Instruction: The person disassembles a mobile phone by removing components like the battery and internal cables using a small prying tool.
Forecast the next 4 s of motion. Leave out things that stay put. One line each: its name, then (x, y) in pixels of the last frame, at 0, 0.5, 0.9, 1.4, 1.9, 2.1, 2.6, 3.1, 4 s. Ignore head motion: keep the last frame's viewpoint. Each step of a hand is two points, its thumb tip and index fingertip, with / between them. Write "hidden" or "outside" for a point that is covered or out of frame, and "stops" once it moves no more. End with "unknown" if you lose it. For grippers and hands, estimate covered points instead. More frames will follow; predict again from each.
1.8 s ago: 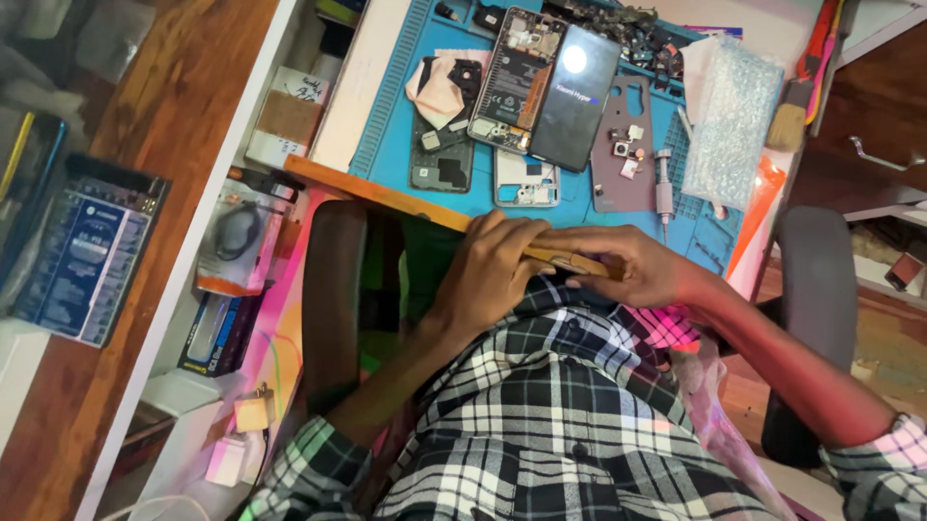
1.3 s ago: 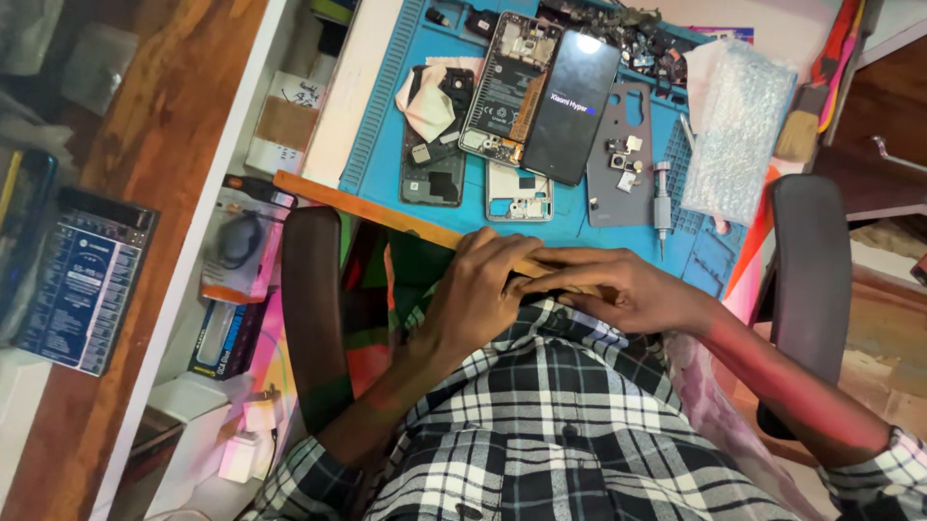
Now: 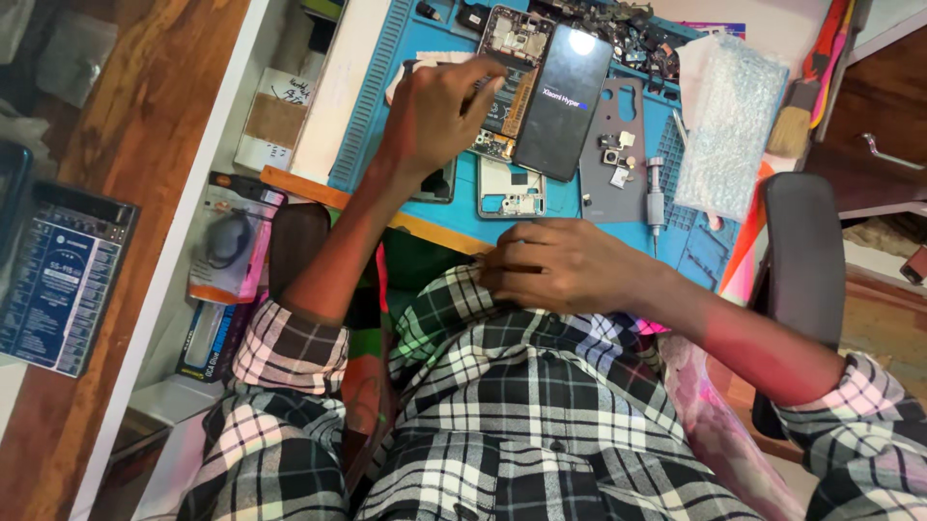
left hand: (497, 82)/(497, 73) (507, 111)/(503, 89) (511, 111)/(507, 85) (511, 113)/(503, 86) (515, 112)/(510, 84) (519, 117)/(509, 92) (525, 180)/(518, 92) stops
right hand: (506, 299)/(484, 280) (510, 288)/(489, 272) (508, 321)/(512, 299) (512, 293)/(525, 275) (520, 261)/(516, 245) (558, 182)/(571, 158) (574, 164)/(580, 136) (587, 135)/(590, 111) (595, 168)/(550, 154)

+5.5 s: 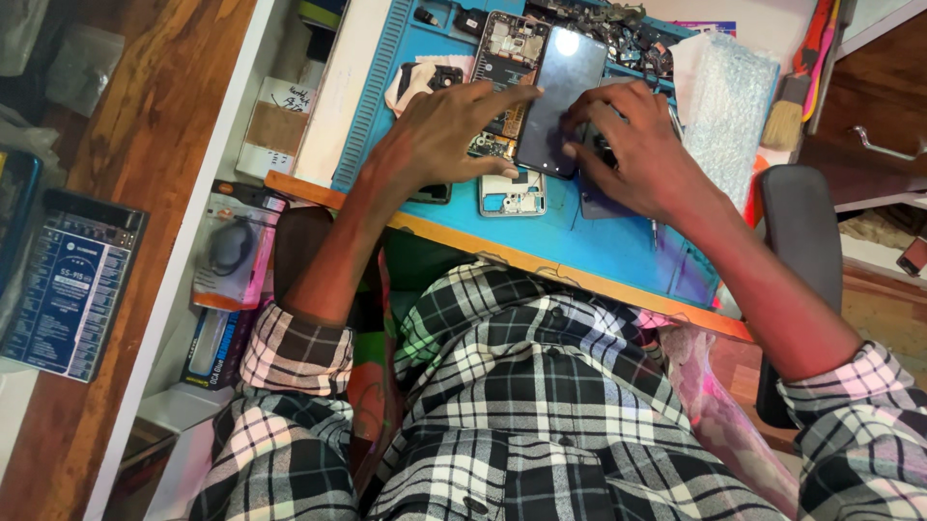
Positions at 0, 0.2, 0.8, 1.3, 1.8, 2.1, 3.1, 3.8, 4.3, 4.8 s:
right hand: (574, 153)/(575, 126) (566, 167)/(574, 129) (549, 198)/(548, 127) (545, 212)/(536, 127) (557, 219)/(545, 142) (559, 206)/(561, 127) (574, 210)/(584, 138) (566, 207)/(570, 126) (556, 214)/(553, 129) (543, 220)/(541, 122)

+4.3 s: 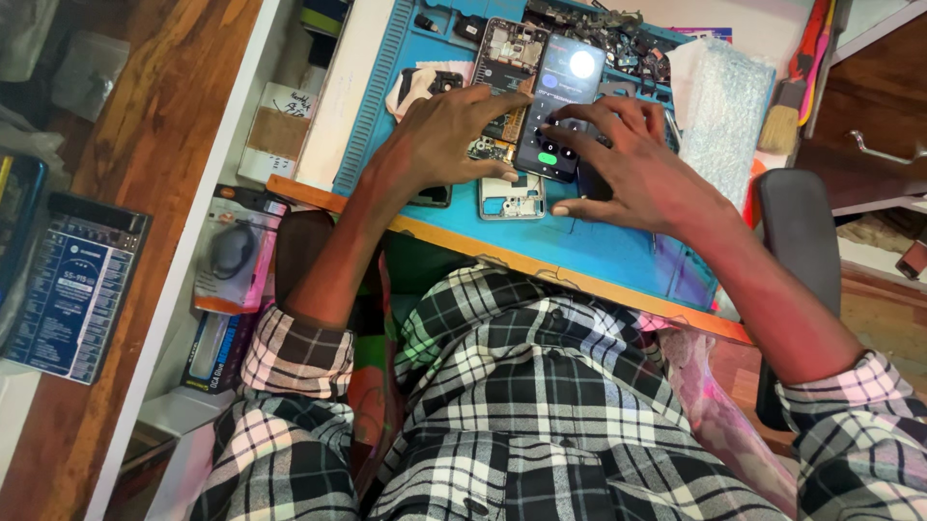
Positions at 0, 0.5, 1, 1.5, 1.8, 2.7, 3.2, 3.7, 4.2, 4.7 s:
right hand: (555, 215)/(552, 131) (542, 221)/(540, 124) (551, 235)/(537, 143) (568, 222)/(557, 135) (575, 219)/(562, 139) (572, 205)/(570, 124) (579, 195)/(582, 121) (585, 214)/(582, 155) (590, 166)/(604, 105) (590, 160)/(601, 111)

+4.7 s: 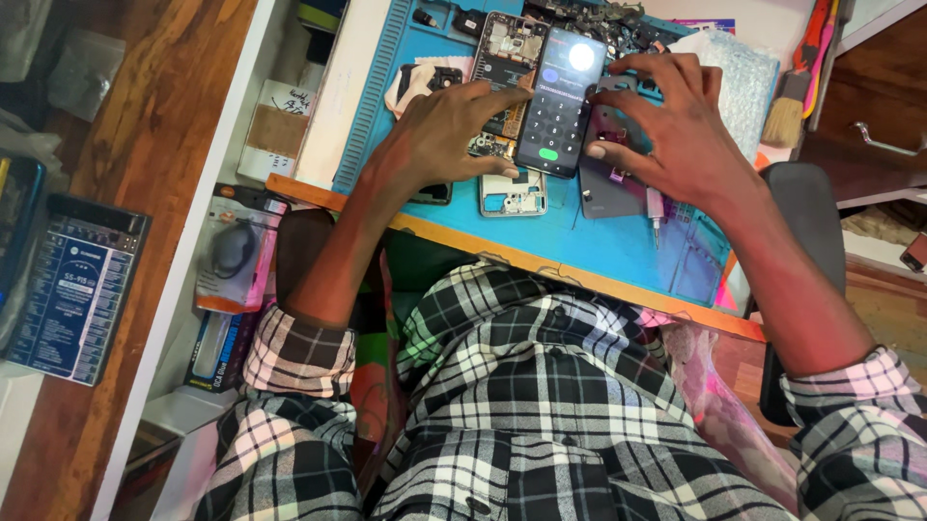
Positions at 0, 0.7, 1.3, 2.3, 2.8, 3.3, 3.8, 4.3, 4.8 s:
left hand: (513, 178)/(526, 88) (514, 178)/(523, 87) (514, 182)/(522, 88) (514, 140)/(502, 124) (520, 61)/(520, 52) (512, 48)/(518, 46) (525, 56)/(523, 50) (501, 139)/(500, 138) (487, 143)/(502, 139)
right hand: (590, 156)/(602, 106) (590, 160)/(600, 114) (575, 215)/(563, 172) (585, 164)/(587, 136) (590, 149)/(594, 129) (590, 143)/(594, 124) (593, 145)/(595, 125) (592, 147)/(592, 130) (592, 148)/(600, 133)

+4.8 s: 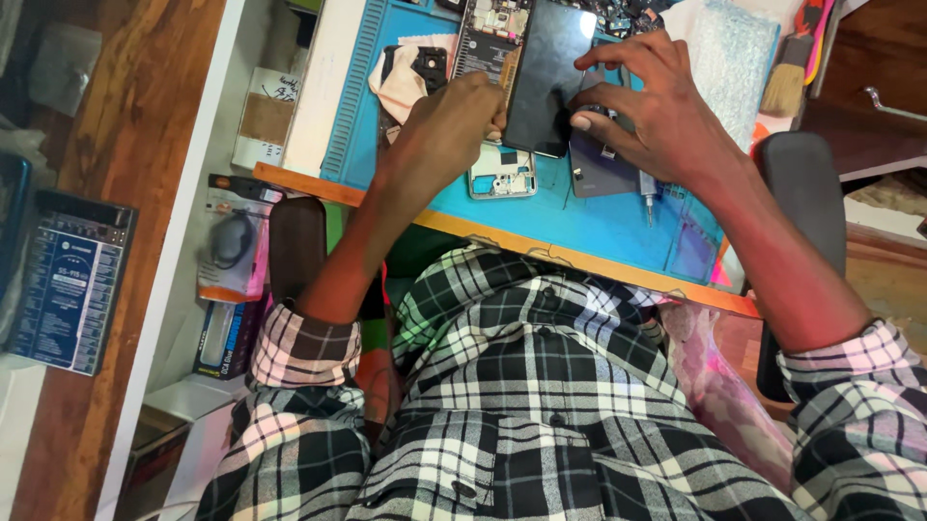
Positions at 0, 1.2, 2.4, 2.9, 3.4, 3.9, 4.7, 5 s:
black phone display panel: (549, 78) (549, 78) (536, 86) (614, 95) (671, 101) (716, 106) (690, 83) (690, 83)
open phone chassis with battery: (487, 61) (487, 61) (465, 70) (460, 72) (465, 68) (473, 73) (466, 75) (481, 47)
left hand: (474, 126)/(489, 121) (474, 120)/(489, 112) (481, 146)/(478, 108) (480, 141)/(476, 106) (483, 135)/(478, 104) (481, 120)/(474, 97) (483, 99)/(453, 62) (513, 88)/(475, 13)
right hand: (580, 127)/(587, 111) (580, 129)/(589, 113) (559, 154)/(528, 37) (621, 66)/(610, 55) unknown

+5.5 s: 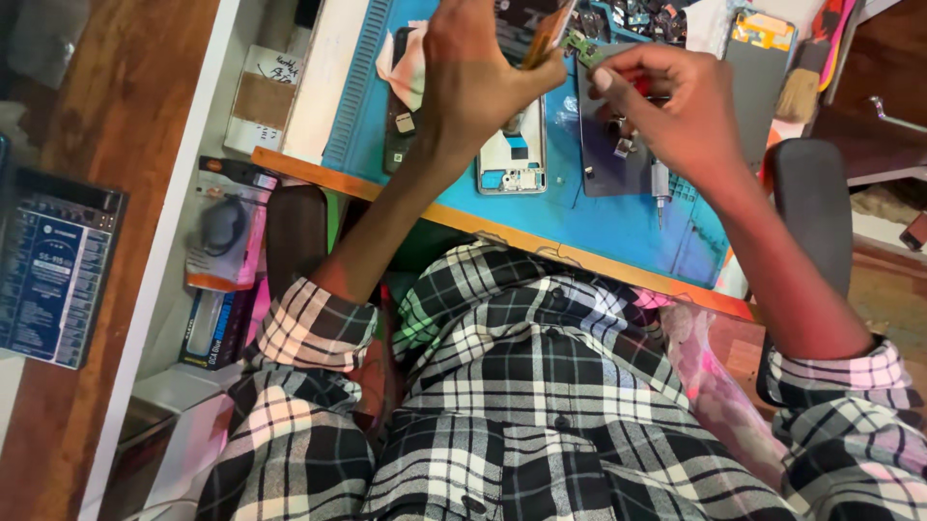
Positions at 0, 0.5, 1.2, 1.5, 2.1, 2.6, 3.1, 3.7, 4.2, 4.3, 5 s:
open phone chassis with battery: (532, 20) (541, 50) (481, 71) (466, 82) (491, 146) (524, 206) (525, 215) (504, 183) (454, 88) (454, 89) (482, 102)
left hand: (555, 54)/outside (571, 53)/outside (490, 37)/(461, 6) (521, 82)/(489, 42) (537, 125)/(500, 49) (569, 154)/(530, 136) (568, 158)/(528, 145) (558, 142)/(521, 104) (459, 82)/(460, 66) (458, 87)/(454, 62) (484, 63)/(518, 57)
right hand: (603, 78)/(598, 79) (580, 99)/(563, 90) (542, 123)/(564, 110) (537, 142)/(544, 138) (558, 131)/(552, 121) (556, 141)/(553, 116) (551, 143)/(543, 115) (553, 135)/(558, 123) (545, 136)/(557, 112) (533, 150)/(555, 111) (567, 122)/(573, 117)

